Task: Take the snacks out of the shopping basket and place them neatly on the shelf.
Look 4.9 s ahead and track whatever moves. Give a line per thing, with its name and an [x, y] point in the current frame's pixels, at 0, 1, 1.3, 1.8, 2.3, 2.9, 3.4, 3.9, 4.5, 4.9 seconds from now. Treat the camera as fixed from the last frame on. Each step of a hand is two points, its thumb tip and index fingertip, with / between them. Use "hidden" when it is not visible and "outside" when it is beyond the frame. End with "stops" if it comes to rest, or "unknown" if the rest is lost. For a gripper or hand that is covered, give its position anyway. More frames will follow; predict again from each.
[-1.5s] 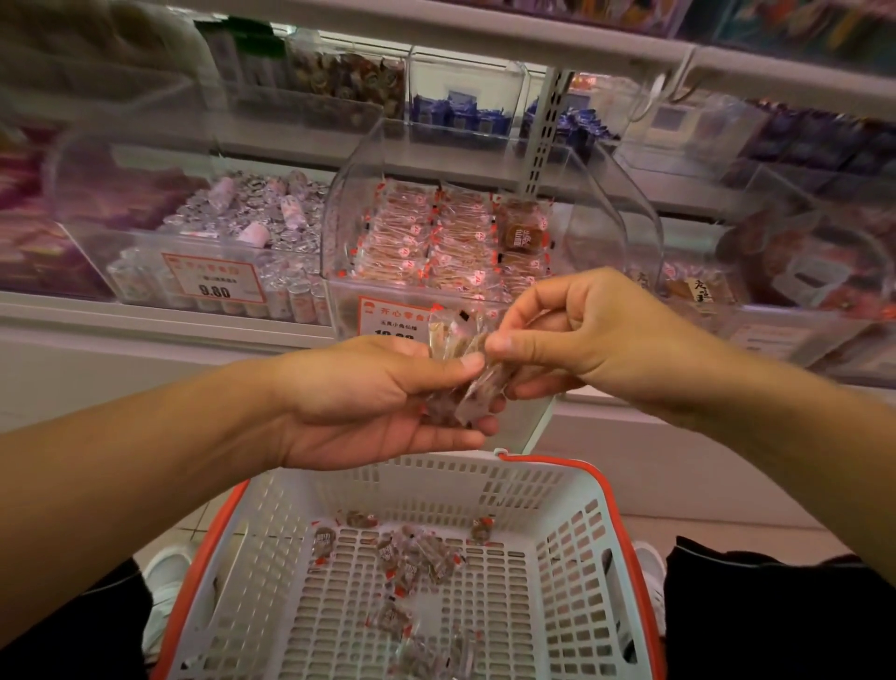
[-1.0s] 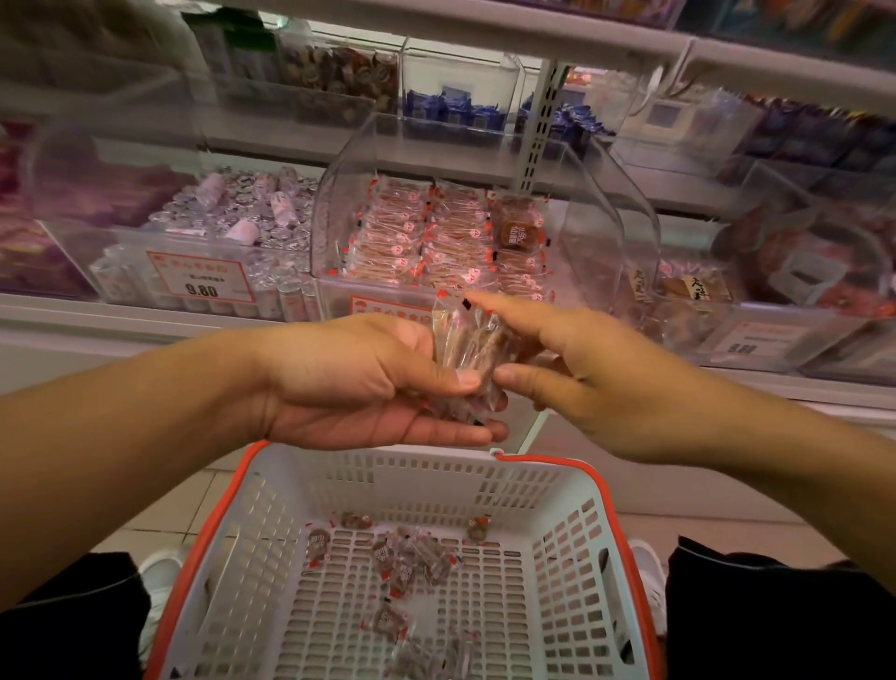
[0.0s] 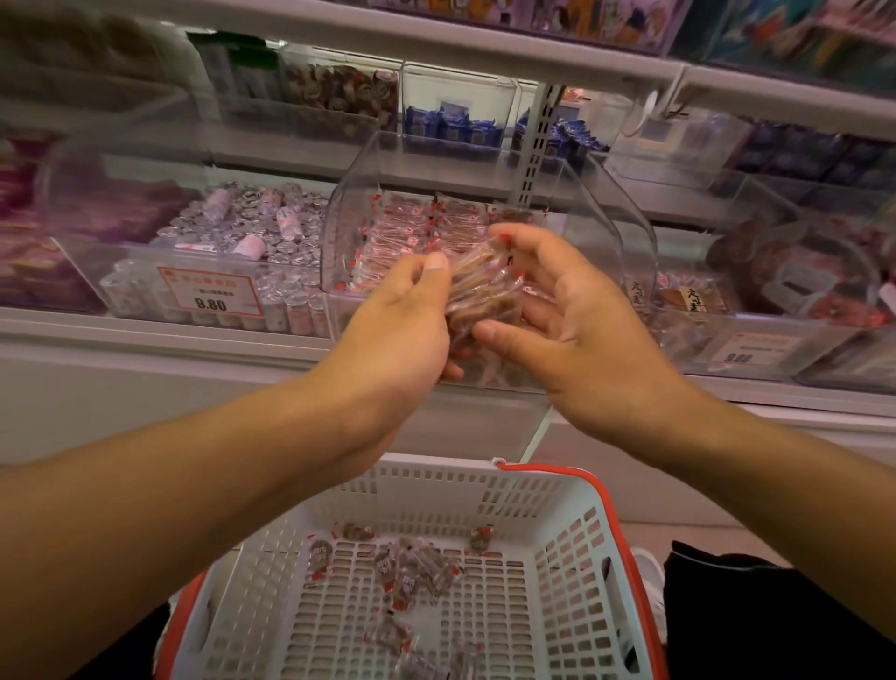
bunch of clear-wrapped brown snacks: [483, 290] [508, 240] [514, 244] [518, 247] stops
bunch of clear-wrapped brown snacks: [445, 663] [445, 663] [445, 663] [445, 663] [445, 663] [445, 663] [397, 596] [386, 615] [440, 599] [441, 484]
left hand: [434, 248]/[470, 276] [466, 273]/[451, 255] [459, 275]/[455, 253] [459, 274]/[452, 276] [393, 470]/[371, 471] [346, 566]/[290, 561] [351, 540]/[338, 559] [337, 556]/[341, 562] [428, 500]/[452, 515] [438, 446]/[474, 465]
right hand: [479, 338]/[480, 245] [522, 264]/[531, 241] [529, 265]/[518, 230] [526, 262]/[519, 225] [414, 428]/[432, 458] outside/[484, 637] [404, 663]/[431, 633] [395, 642]/[408, 638] [449, 526]/[440, 527] [497, 501]/[493, 453]

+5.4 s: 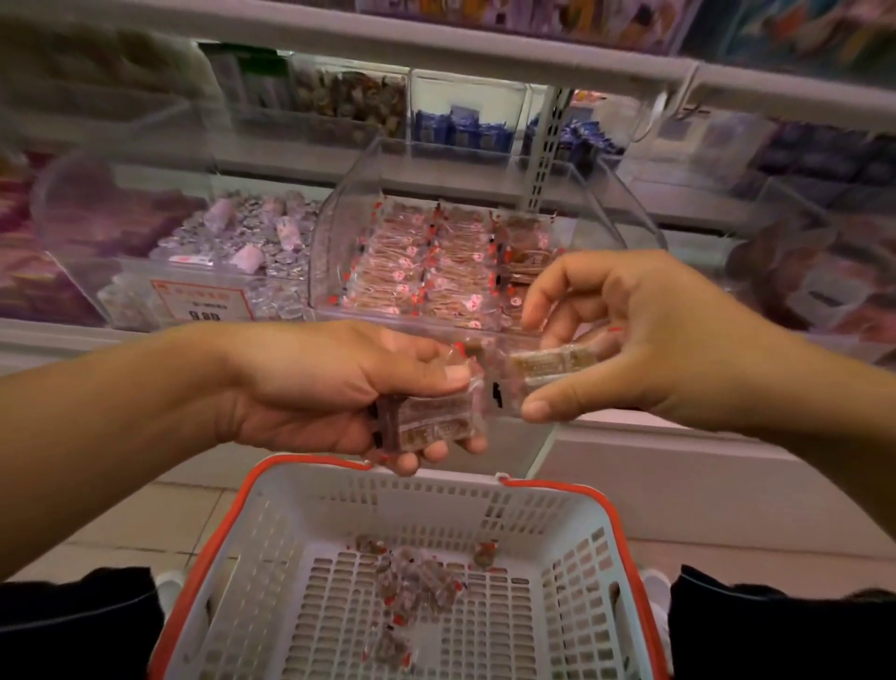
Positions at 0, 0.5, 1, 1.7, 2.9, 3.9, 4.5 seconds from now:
bunch of clear-wrapped brown snacks: [473, 397] [447, 384] [457, 400] [519, 291] [518, 262] [518, 284] [527, 293]
left hand: [472, 381]/[491, 397] [489, 316]/[533, 369] [444, 483]/[487, 360] [380, 290]/[424, 267] [381, 290]/[426, 272] [398, 287]/[434, 274] [396, 287]/[431, 279]
right hand: [533, 430]/[524, 339] [468, 418]/[475, 342] [464, 455]/[451, 387] [536, 321]/[533, 307] [544, 290]/[544, 281] [524, 294]/[533, 259] [509, 301]/[512, 243]

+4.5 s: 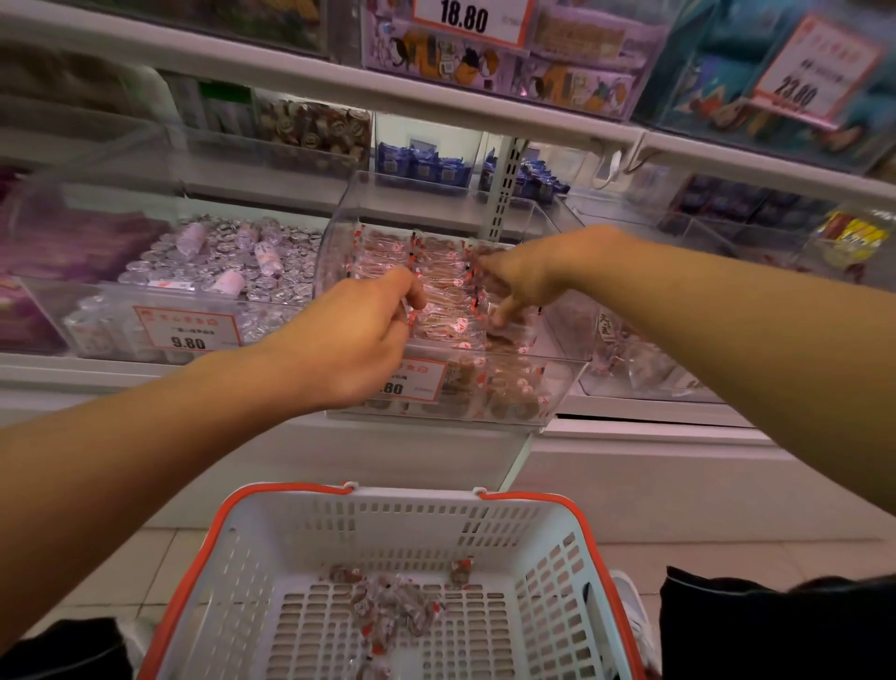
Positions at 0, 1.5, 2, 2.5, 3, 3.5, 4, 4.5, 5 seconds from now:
bunch of clear-wrapped brown snacks: [510, 317] hidden hidden hidden hidden hidden hidden [514, 298] [514, 298]
bunch of clear-wrapped brown snacks: [393, 606] [393, 606] [379, 596] [390, 596] [389, 602] [384, 636] outside [456, 499] [498, 418]
left hand: [395, 313]/[426, 305] [324, 613]/[302, 573] [355, 597]/[331, 568] [388, 612]/[349, 567] [380, 620]/[364, 603] [355, 633]/[335, 635] outside/[347, 667] [444, 434]/[440, 441] [530, 386]/[511, 429]
right hand: [487, 323]/[486, 270] [419, 635]/[464, 571] [384, 591]/[446, 572] [405, 596]/[428, 586] [392, 611]/[411, 577] [417, 639]/[424, 630] [418, 665]/[424, 645] [490, 476]/[464, 440] [474, 450]/[472, 371]

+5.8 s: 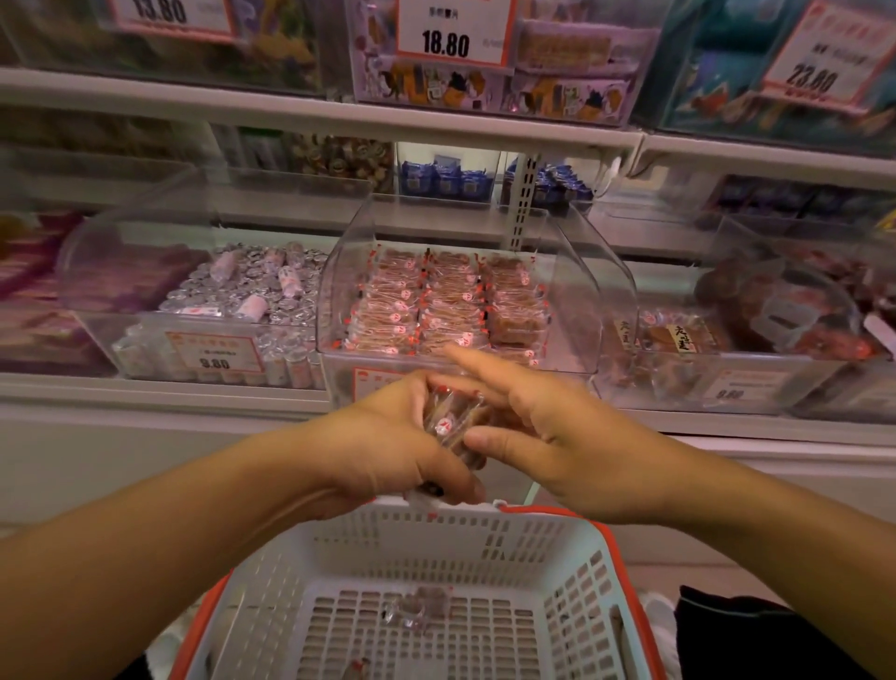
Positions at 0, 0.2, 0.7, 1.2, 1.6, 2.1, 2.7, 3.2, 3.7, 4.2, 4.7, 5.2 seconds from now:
bunch of clear-wrapped brown snacks: [451, 435] [448, 457] [446, 381] [450, 372] [435, 378] [510, 306] [519, 332] [514, 332] [519, 317] stops
bunch of clear-wrapped brown snacks: [416, 610] [416, 610] [416, 610] [416, 610] [416, 610] [416, 610] [416, 610] [416, 610] [416, 610] [416, 610] [373, 661] [388, 667]
left hand: [479, 503]/[485, 412] [479, 530]/[473, 416] [396, 300]/[472, 355] [457, 322]/[452, 345] [474, 371]/[437, 345] [418, 299]/[419, 268] [433, 337]/[434, 306] [436, 347]/[435, 330] [406, 432]/[367, 431] outside/[326, 665] outside/[345, 656] outside
right hand: [462, 437]/[441, 340] [458, 465]/[431, 355] [480, 397]/[456, 337] [452, 404]/[445, 313] [431, 419]/[420, 343] [525, 333]/[533, 310] [546, 350]/[531, 312] [522, 342]/[525, 325] [468, 300]/[492, 307] outside/[429, 617] [395, 627]/[418, 599] [416, 653]/[418, 632]

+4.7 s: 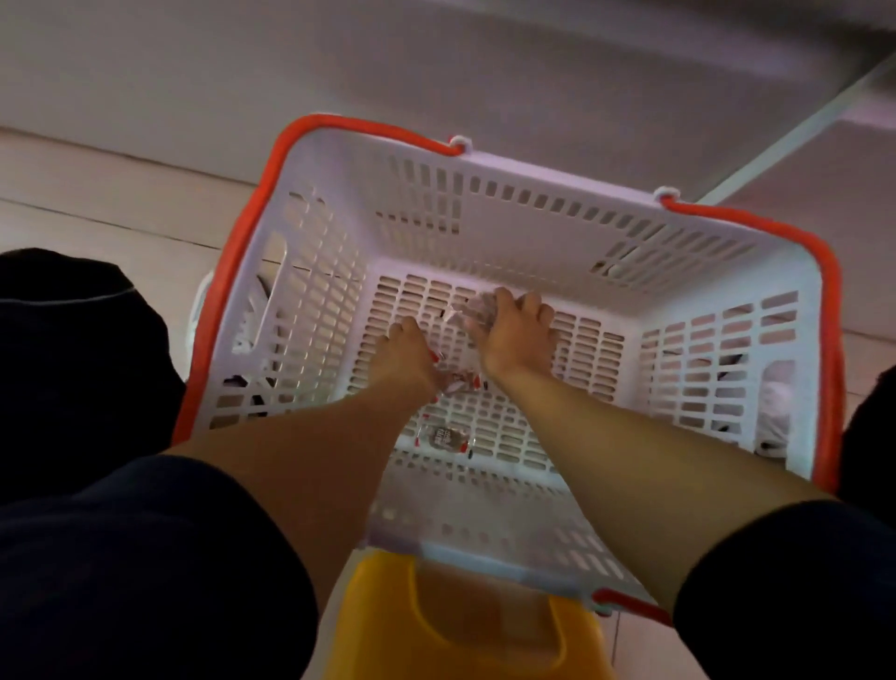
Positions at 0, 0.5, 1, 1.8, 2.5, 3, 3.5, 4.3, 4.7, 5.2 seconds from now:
bunch of clear-wrapped brown snacks: [459, 367] [492, 388] [504, 474] [482, 460] [668, 426] hidden hidden hidden hidden hidden
left hand: [452, 377]/[411, 334] [491, 409]/[441, 368] [426, 383]/[422, 370] [459, 392]/[443, 347] [514, 289]/[531, 283] unknown
right hand: [466, 320]/[495, 300] [486, 347]/[491, 330] [507, 442]/[489, 417] [494, 466]/[495, 451] [574, 307]/[567, 290] unknown

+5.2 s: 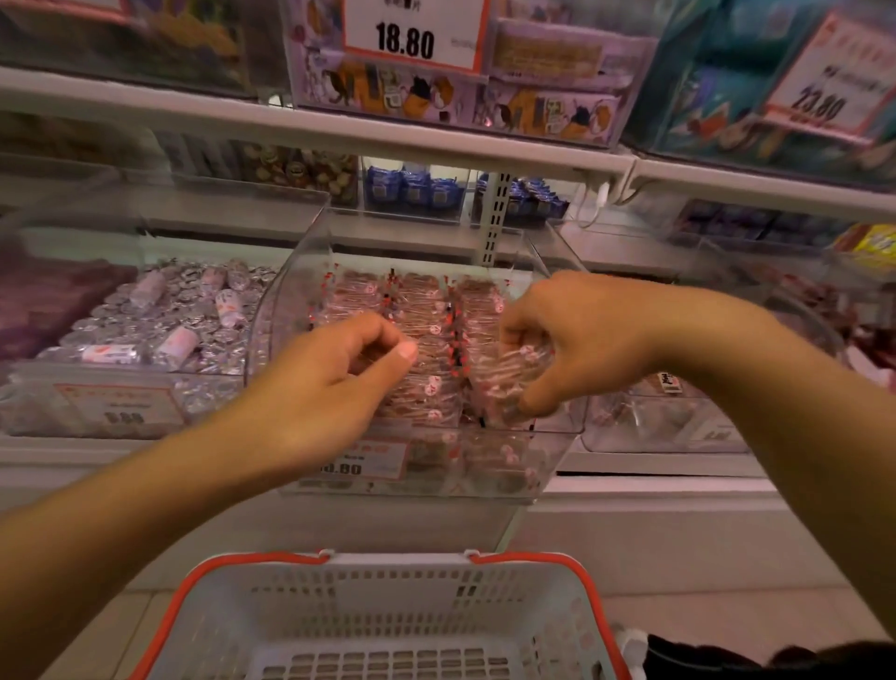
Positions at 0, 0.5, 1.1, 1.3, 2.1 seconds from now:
bunch of clear-wrapped brown snacks: [507, 376] [495, 383] [478, 386] stops
clear plastic bin with 10.80 price tag: [420, 381] [420, 381] [420, 381] [420, 381] [422, 328]
left hand: [415, 345]/[416, 370] [423, 364]/[418, 384] [375, 458]/[332, 420] [346, 452]/[331, 416] [370, 379]/[362, 354]
right hand: [512, 411]/[520, 372] [505, 429]/[496, 389] [442, 426]/[495, 415] [510, 452]/[511, 437] [512, 383]/[499, 381]

